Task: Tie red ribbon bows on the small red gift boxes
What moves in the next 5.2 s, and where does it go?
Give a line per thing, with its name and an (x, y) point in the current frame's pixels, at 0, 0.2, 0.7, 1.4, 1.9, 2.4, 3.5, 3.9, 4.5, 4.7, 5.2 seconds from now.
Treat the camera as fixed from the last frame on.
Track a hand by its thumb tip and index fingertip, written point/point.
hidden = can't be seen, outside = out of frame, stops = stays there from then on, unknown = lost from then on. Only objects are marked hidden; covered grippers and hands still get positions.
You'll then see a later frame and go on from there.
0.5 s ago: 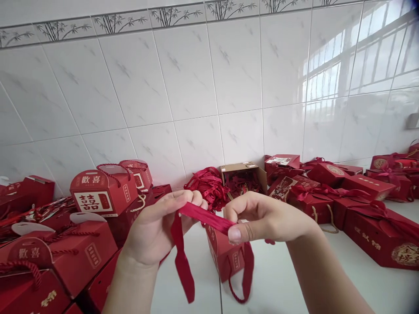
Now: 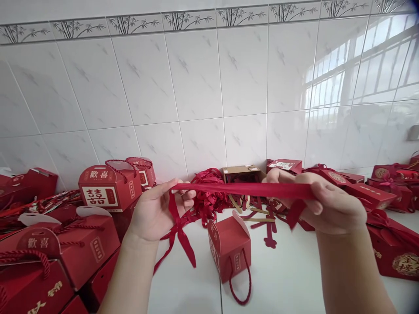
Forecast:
small red double-happiness gift box: (230, 249) (230, 249) (230, 249) (225, 247) (215, 240) (216, 241) stops
red satin ribbon: (239, 189) (254, 181) (289, 195) (260, 176) (261, 236) (258, 241) (258, 240) (258, 240) (258, 240) (258, 241) (254, 245)
left hand: (180, 182)/(178, 190) (187, 190)/(176, 208) (194, 192)/(193, 207) (207, 226)/(218, 206) (206, 207)/(204, 198) (210, 215)/(206, 208) (212, 214)/(207, 211) stops
right hand: (310, 188)/(317, 217) (350, 157)/(342, 194) unknown

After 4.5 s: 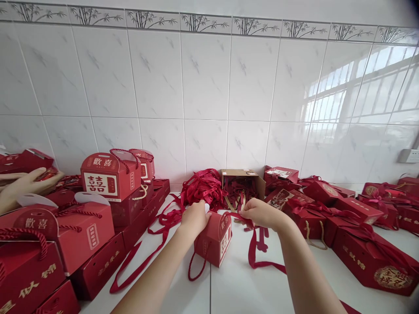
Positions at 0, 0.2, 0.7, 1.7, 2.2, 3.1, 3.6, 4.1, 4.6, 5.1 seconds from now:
small red double-happiness gift box: (213, 239) (214, 239) (214, 238) (215, 238) (216, 242) (216, 239) outside outside outside outside
red satin ribbon: (253, 242) (252, 243) (248, 246) (249, 244) (250, 244) (237, 224) outside outside outside outside
left hand: (209, 213)/(204, 210) (209, 213)/(204, 211) (209, 213)/(205, 210) (211, 211)/(217, 206) (219, 216)/(221, 223) (212, 212)/(206, 207) (233, 275)/(224, 250) outside/(225, 294) outside/(222, 302) outside
right hand: (241, 218)/(248, 225) (241, 219)/(247, 227) (239, 225)/(242, 233) (235, 218)/(247, 224) (234, 217)/(248, 226) (228, 184)/(228, 190) (280, 250)/(282, 257) outside outside outside

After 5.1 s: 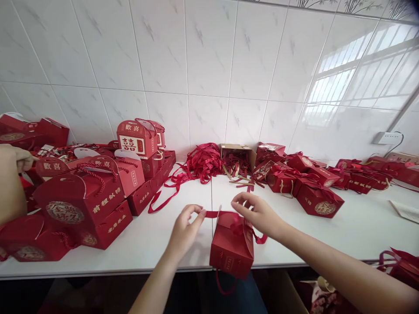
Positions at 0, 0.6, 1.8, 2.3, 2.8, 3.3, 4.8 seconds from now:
left hand: (203, 209)/(202, 216) (223, 209)/(218, 216) (214, 213)/(198, 224) (217, 214)/(200, 223) (218, 216)/(200, 222) (212, 213)/(192, 216) (198, 222)/(192, 224)
right hand: (233, 204)/(234, 208) (244, 226)/(254, 240) (259, 220)/(267, 231) (251, 216)/(256, 233) (262, 217)/(269, 225) (259, 213)/(265, 223) (262, 226)/(277, 234)

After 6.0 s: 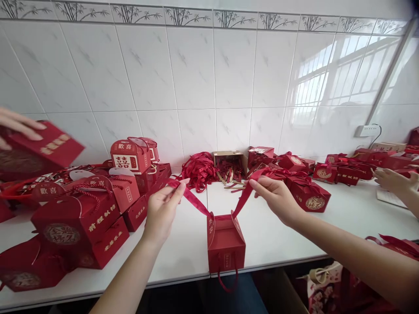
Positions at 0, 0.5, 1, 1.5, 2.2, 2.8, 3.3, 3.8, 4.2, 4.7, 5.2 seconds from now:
small red double-happiness gift box: (226, 244) (226, 244) (226, 244) (226, 244) (226, 244) (226, 244) (233, 245) (234, 246) (233, 247) (233, 251) (233, 251)
red satin ribbon: (223, 217) (221, 215) (223, 218) (220, 171) (215, 185) (228, 224) (229, 224) (229, 226) (228, 230) (231, 232) (233, 226)
left hand: (185, 185)/(186, 180) (207, 155)/(209, 154) (209, 157)/(210, 156) (229, 167)/(219, 151) (216, 176)/(217, 165) (163, 225)/(175, 220) (219, 225)/(211, 226) (222, 226)/(212, 226) (221, 228)/(204, 235) (210, 223)/(206, 234) (225, 218)/(231, 219)
right hand: (251, 182)/(252, 194) (238, 165)/(232, 173) (244, 161)/(237, 167) (227, 168)/(223, 175) (231, 187)/(220, 185) (290, 221)/(290, 223) (239, 221)/(248, 221) (235, 235)/(230, 216) (246, 222)/(245, 216) (252, 227)/(259, 230) (242, 220)/(244, 230)

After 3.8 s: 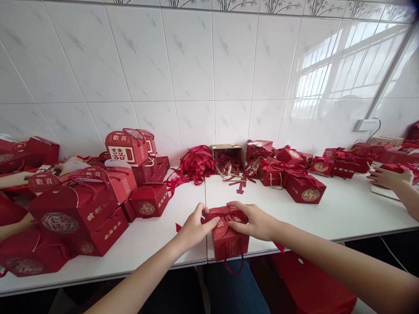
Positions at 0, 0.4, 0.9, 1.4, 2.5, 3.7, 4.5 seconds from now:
small red double-happiness gift box: (228, 234) (227, 234) (227, 236) (227, 236) (227, 236) (227, 236) (279, 143)
red satin ribbon: (225, 215) (225, 219) (228, 222) (230, 216) (226, 213) (216, 219) (280, 130)
left hand: (218, 216)/(208, 216) (217, 218)/(201, 224) (206, 213)/(202, 223) (221, 208)/(228, 209) (223, 216)/(229, 220) (207, 217)/(197, 223) (197, 232)/(198, 214)
right hand: (231, 224)/(226, 207) (242, 212)/(241, 207) (248, 216)/(255, 219) (238, 210)/(240, 219) (231, 222)/(232, 222) (236, 225)/(241, 227) (282, 153)/(307, 131)

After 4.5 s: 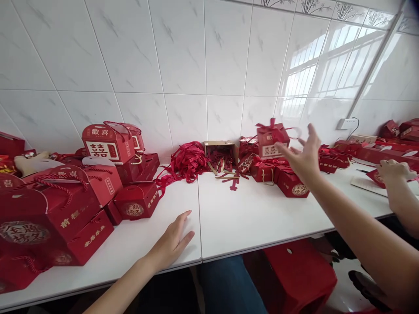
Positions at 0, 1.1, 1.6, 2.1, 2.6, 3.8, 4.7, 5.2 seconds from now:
small red double-happiness gift box: (272, 141) (274, 156) stops
red satin ribbon: (272, 129) (272, 147) stops
small dark red gift box with gold lettering: (137, 201) (145, 196) (180, 187) (175, 180) (174, 182) (185, 190) stops
red satin ribbon: hidden hidden hidden hidden (196, 176) (190, 150) (188, 154) (189, 155)
left hand: (191, 234)/(191, 215) (149, 197)/(139, 190) (178, 191)/(177, 185) (174, 186)/(159, 176) (175, 188)/(160, 176) (191, 148)/(191, 158) (189, 151)/(193, 150) (196, 152)/(191, 147)
right hand: (276, 151)/(300, 129) (197, 196)/(201, 183) (202, 185)/(206, 177) (198, 187)/(191, 183) (200, 176)/(200, 179) (198, 139)/(188, 138) (192, 145)/(186, 162) (192, 144)/(192, 151)

